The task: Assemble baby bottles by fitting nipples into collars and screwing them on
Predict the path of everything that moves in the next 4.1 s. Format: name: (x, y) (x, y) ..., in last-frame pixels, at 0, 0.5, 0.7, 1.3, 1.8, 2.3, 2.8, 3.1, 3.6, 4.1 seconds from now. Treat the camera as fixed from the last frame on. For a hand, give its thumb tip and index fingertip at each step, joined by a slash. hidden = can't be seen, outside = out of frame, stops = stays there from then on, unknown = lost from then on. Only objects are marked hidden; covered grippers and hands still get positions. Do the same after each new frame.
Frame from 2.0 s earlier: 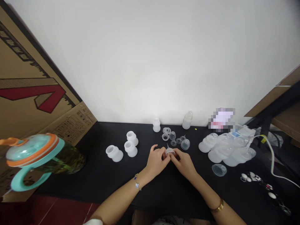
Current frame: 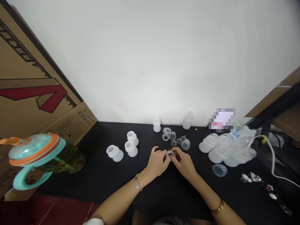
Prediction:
clear nipple with screw collar: (170, 154) (170, 154) (170, 154) (170, 148) (169, 148) (170, 148) (171, 150) (171, 148) (172, 151) (173, 151)
left hand: (168, 154)/(168, 159) (168, 155)/(166, 160) (168, 156)/(166, 160) (170, 152)/(171, 151) (169, 151)/(171, 143) (170, 153)/(170, 145) (174, 155)/(171, 144) (172, 154)/(170, 143) (175, 157)/(173, 147) (172, 155)/(172, 146)
right hand: (171, 154)/(171, 154) (170, 155)/(172, 154) (171, 155)/(172, 154) (172, 153)/(170, 144) (171, 154)/(169, 142) (173, 152)/(170, 146) (174, 148)/(176, 151) (175, 148)/(172, 145) (173, 151)/(174, 151) (176, 147)/(174, 151)

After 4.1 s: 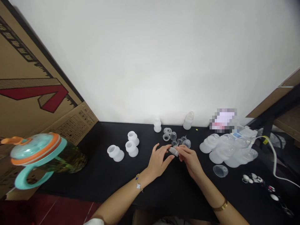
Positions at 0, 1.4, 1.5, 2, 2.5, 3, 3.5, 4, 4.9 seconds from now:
clear nipple with screw collar: (174, 151) (192, 149) (193, 149) (191, 151) (176, 154) (180, 151) (182, 147) (185, 144) (184, 144)
frosted white baby bottle: (157, 126) (157, 126) (157, 126) (157, 126) (157, 126) (157, 126) (158, 125) (159, 134) (160, 150)
left hand: (173, 155)/(173, 146) (173, 155)/(172, 147) (173, 155)/(173, 147) (172, 154)/(172, 146) (177, 161)/(175, 150) (165, 142)/(163, 135) (162, 129)/(157, 121) (160, 129)/(159, 130) (158, 137)/(166, 140)
right hand: (177, 148)/(175, 152) (194, 147)/(190, 140) (197, 148)/(192, 142) (196, 151)/(191, 147) (179, 149)/(182, 160) (184, 144)/(187, 158) (187, 142)/(189, 156) (190, 140)/(192, 151) (188, 141)/(182, 137)

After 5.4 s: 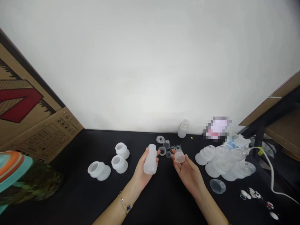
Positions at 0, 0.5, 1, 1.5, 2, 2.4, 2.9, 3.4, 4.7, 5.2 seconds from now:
clear nipple with screw collar: (180, 157) (181, 161) (183, 166) (184, 165) (185, 165) (185, 165) (184, 164) (183, 159) (174, 162) (174, 162)
frosted white baby bottle: (150, 160) (157, 161) (157, 165) (158, 167) (159, 164) (160, 165) (162, 168) (165, 172) stops
left hand: (149, 148)/(155, 148) (153, 152)/(160, 150) (156, 154)/(163, 155) (158, 158)/(164, 157) (152, 152)/(163, 151) (152, 151)/(164, 152) (166, 170)/(166, 155) (173, 181)/(171, 163) (174, 180)/(168, 165) (174, 179)/(168, 165)
right hand: (183, 154)/(177, 150) (183, 153)/(179, 152) (181, 156)/(176, 148) (188, 151)/(177, 147) (191, 151)/(178, 146) (190, 152)/(178, 147) (188, 158)/(181, 149) (185, 153)/(180, 151) (177, 158)/(171, 153) (177, 158)/(171, 154)

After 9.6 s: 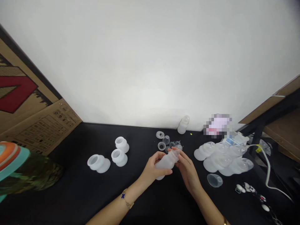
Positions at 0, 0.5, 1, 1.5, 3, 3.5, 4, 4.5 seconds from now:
right hand: (179, 154)/(173, 148) (178, 154)/(174, 151) (178, 155)/(176, 154) (178, 155)/(178, 154) (178, 154)/(173, 150) (178, 155)/(176, 153) stops

